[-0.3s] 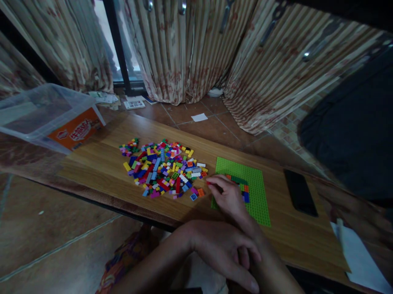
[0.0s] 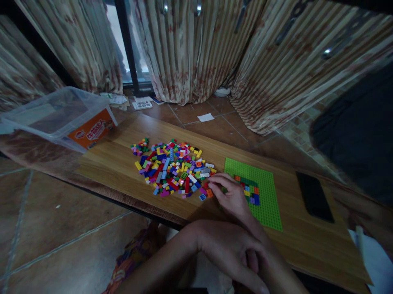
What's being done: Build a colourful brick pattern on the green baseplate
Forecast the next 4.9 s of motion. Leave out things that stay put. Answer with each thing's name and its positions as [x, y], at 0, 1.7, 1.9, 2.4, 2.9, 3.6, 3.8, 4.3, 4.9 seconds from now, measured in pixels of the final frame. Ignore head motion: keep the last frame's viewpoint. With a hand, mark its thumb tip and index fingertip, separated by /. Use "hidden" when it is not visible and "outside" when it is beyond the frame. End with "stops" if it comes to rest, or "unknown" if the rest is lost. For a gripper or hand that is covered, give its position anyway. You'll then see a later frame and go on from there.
long red brick: [187, 185] [190, 179] [197, 173] [209, 175] [214, 183] [206, 182] [206, 181] [210, 181] [217, 182]
long white brick: hidden [188, 180] [195, 174] [203, 177] [212, 181] [207, 180] [208, 180] [208, 179] hidden
small lilac brick: hidden hidden hidden hidden hidden hidden hidden [203, 173] [218, 175]
right hand: [211, 184]/[207, 182] [192, 189]/[189, 188] [203, 184]/[200, 181] [213, 180]/[210, 177] [210, 185]/[206, 178] [205, 183]/[202, 178] [204, 183]/[200, 178] [208, 183]/[206, 172] [221, 178]/[219, 174]

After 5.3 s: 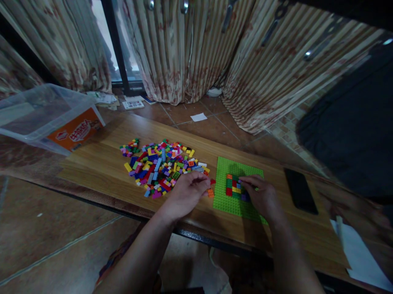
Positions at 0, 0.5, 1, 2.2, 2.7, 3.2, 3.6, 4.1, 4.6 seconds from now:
light blue square brick: [199, 192] [199, 192] [199, 192] [199, 192] [199, 192] [199, 192] [199, 192] [237, 176] [246, 179]
left hand: [213, 182]/[212, 186] [213, 184]/[215, 191] [213, 184]/[215, 189] [211, 180]/[211, 184] [180, 152]/[178, 155] [168, 151]/[168, 151] [174, 155]/[173, 154] [177, 156]/[175, 155] [181, 157]/[179, 156]
right hand: [242, 181]/[238, 181] [240, 182]/[235, 183] [240, 182]/[237, 180] [242, 178]/[242, 177] [248, 172]/[243, 174] [203, 196]/[203, 183] [196, 194]/[196, 181] [236, 179]/[235, 175] [248, 179]/[245, 176]

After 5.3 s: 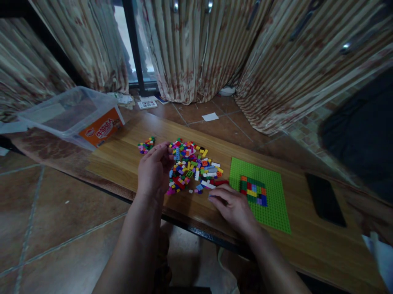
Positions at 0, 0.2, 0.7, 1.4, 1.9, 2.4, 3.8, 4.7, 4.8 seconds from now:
left hand: [169, 145]/[168, 145] [167, 144]/[166, 144] [177, 147]/[176, 146] [176, 148]/[178, 146] [159, 145]/[161, 142] [144, 145]/[144, 142] [135, 145]/[133, 141] stops
right hand: [210, 198]/[206, 198] [220, 188]/[216, 187] [220, 176]/[216, 171] [221, 178]/[218, 175] [225, 182]/[220, 181] [220, 181]/[215, 179] [170, 199]/[169, 182] [173, 198]/[168, 192] [175, 195]/[171, 192]

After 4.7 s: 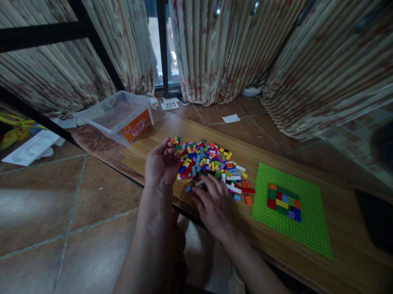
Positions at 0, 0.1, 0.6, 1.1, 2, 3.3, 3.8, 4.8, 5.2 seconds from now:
small black brick: hidden hidden hidden hidden hidden [227, 174] [235, 174] [235, 176] [236, 171]
left hand: [169, 143]/[168, 139] [170, 142]/[169, 140] [170, 142]/[170, 139] [170, 143]/[171, 139] [172, 143]/[172, 140] [219, 177]/[220, 176] [239, 182]/[238, 184] [238, 182]/[235, 183] [227, 175]/[225, 177]
right hand: [197, 196]/[192, 190] [199, 194]/[195, 190] [194, 195]/[188, 187] [190, 197]/[187, 197] [226, 180]/[220, 174] [225, 181]/[224, 168] [236, 176]/[234, 174] [237, 177]/[235, 178] [235, 175]/[235, 173]

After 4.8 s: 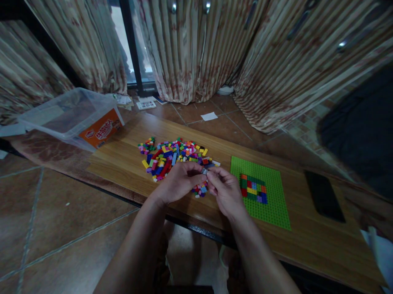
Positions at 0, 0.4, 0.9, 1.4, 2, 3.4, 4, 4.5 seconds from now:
small black brick: [207, 172] [209, 168] [203, 169] [263, 181] [259, 190] [259, 190] [259, 189] [264, 181]
small grey brick: [204, 171] [197, 166] [190, 167] hidden hidden hidden hidden hidden
left hand: [210, 178]/[208, 180] [200, 172]/[200, 175] [191, 171]/[192, 173] [192, 170]/[191, 170] [192, 165]/[191, 166] stops
right hand: [208, 173]/[208, 174] [208, 171]/[208, 169] [203, 172]/[202, 168] [263, 181]/[262, 178] [261, 190]/[256, 190] [260, 190]/[262, 189] [259, 189]/[262, 190] [264, 179]/[263, 181]

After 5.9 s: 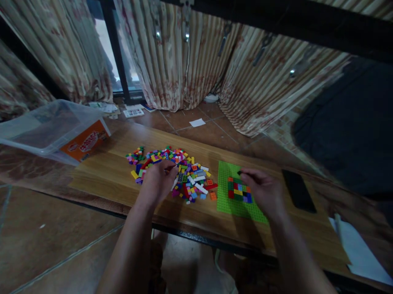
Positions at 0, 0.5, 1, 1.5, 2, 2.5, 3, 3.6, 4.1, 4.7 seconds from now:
small black brick: [240, 173] [245, 193] [244, 193] [244, 192] [246, 194] [245, 194] [243, 193] hidden hidden [244, 194]
left hand: [177, 169]/[177, 168] [193, 172]/[193, 170] stops
right hand: [239, 175]/[237, 172] [249, 194]/[246, 194] [246, 195]/[245, 194] [246, 195]/[244, 195] [253, 192]/[251, 192] [246, 193]/[249, 193] [245, 193]/[247, 193] [233, 190]/[238, 176] [225, 192]/[232, 176] [260, 182]/[255, 180]

